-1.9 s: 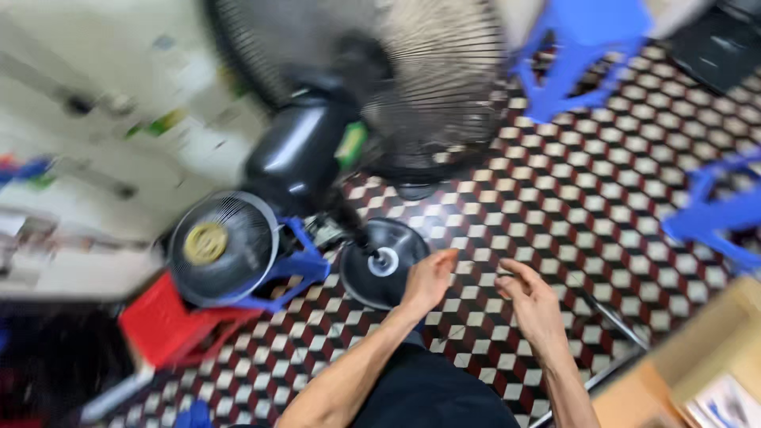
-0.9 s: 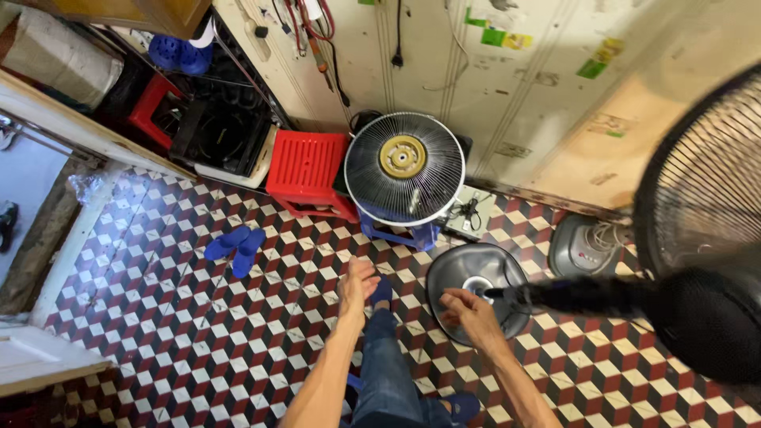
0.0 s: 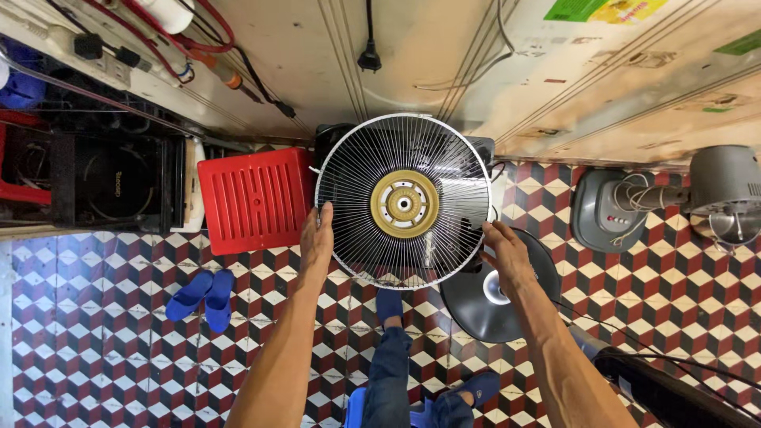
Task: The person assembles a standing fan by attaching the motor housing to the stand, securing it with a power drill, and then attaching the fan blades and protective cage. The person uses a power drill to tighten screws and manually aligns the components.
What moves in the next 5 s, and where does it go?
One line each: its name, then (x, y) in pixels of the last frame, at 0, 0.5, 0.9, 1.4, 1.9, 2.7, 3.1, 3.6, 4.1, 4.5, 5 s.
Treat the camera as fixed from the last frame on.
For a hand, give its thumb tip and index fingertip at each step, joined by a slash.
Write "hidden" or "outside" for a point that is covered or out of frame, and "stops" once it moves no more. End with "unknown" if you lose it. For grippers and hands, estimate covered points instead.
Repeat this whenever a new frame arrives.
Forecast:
left hand: (324, 205)/(316, 209) (308, 196)/(302, 204) (313, 262)/(289, 257) (546, 427)/(537, 408) outside outside outside outside outside outside outside
right hand: (487, 226)/(494, 223) (479, 215)/(485, 207) (456, 308)/(465, 292) (497, 412)/(503, 396) outside outside outside outside outside outside outside

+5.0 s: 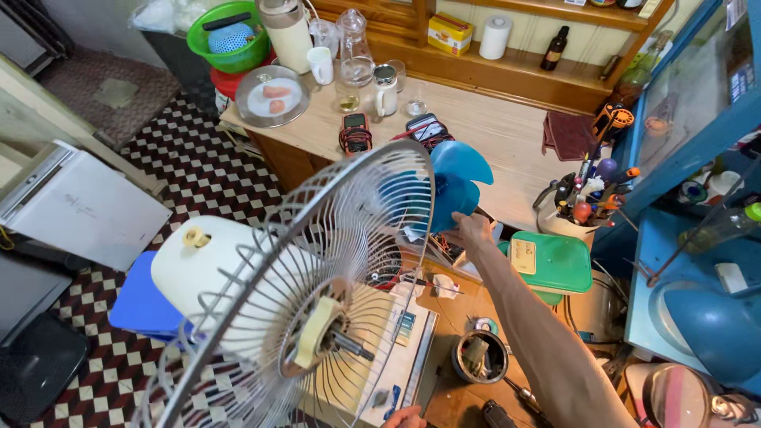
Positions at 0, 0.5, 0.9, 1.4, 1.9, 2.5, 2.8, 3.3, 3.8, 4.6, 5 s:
blue three-blade fan propeller: (438, 187) (564, 158) (566, 292) outside (559, 424) (402, 368) (418, 343) (437, 343) (392, 354) (357, 339) (345, 327)
left hand: (434, 388)/(433, 377) (463, 396)/(463, 384) (530, 375)/(497, 310) outside outside outside outside outside outside outside outside
right hand: (454, 212)/(453, 216) (566, 243)/(559, 232) (588, 361)/(572, 340) outside/(575, 382) outside/(578, 394) (404, 395)/(422, 338) (413, 377)/(432, 333) (419, 380)/(447, 340) (376, 386)/(417, 334) (353, 370)/(383, 325) (331, 362)/(359, 312)

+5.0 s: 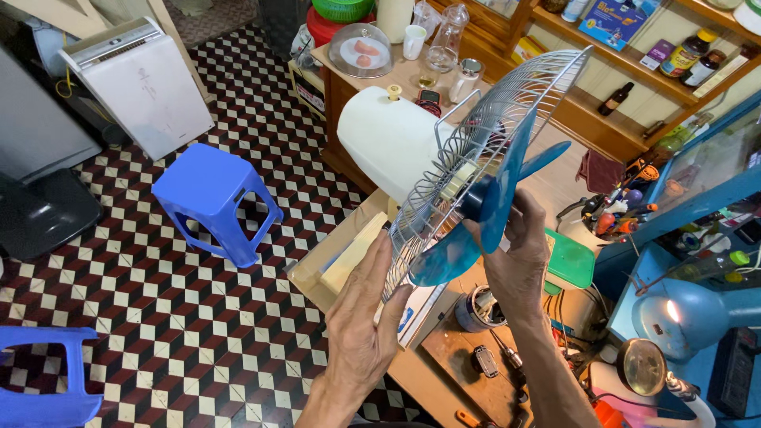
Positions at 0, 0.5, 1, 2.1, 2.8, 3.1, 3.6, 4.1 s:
blue three-blade fan propeller: (487, 200) (481, 201) (506, 206) stops
small dark blade-locking cap: hidden hidden hidden (522, 212) (522, 212) (522, 212) (541, 201) (540, 264)
left hand: (408, 290)/(389, 245) (397, 284)/(373, 242) (409, 347)/(388, 312) (454, 364)/(443, 342) (440, 357)/(424, 334) (459, 339)/(443, 317) (444, 337)/(432, 319) (558, 295)/(549, 256)
right hand: (464, 226)/(505, 190) (474, 215)/(508, 185) (632, 311)/(619, 304) (557, 426)/(558, 398) (542, 329)/(547, 319) (529, 216)/(538, 204) (536, 206)/(540, 204) (561, 270)/(544, 266)

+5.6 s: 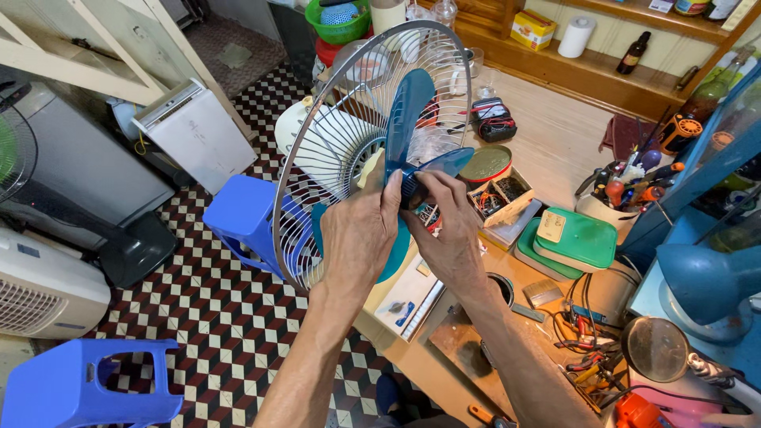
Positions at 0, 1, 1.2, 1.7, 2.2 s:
right hand: (407, 212)/(422, 172) (402, 210)/(412, 179) (406, 209)/(423, 170) (399, 239)/(400, 213) (417, 195)/(428, 185)

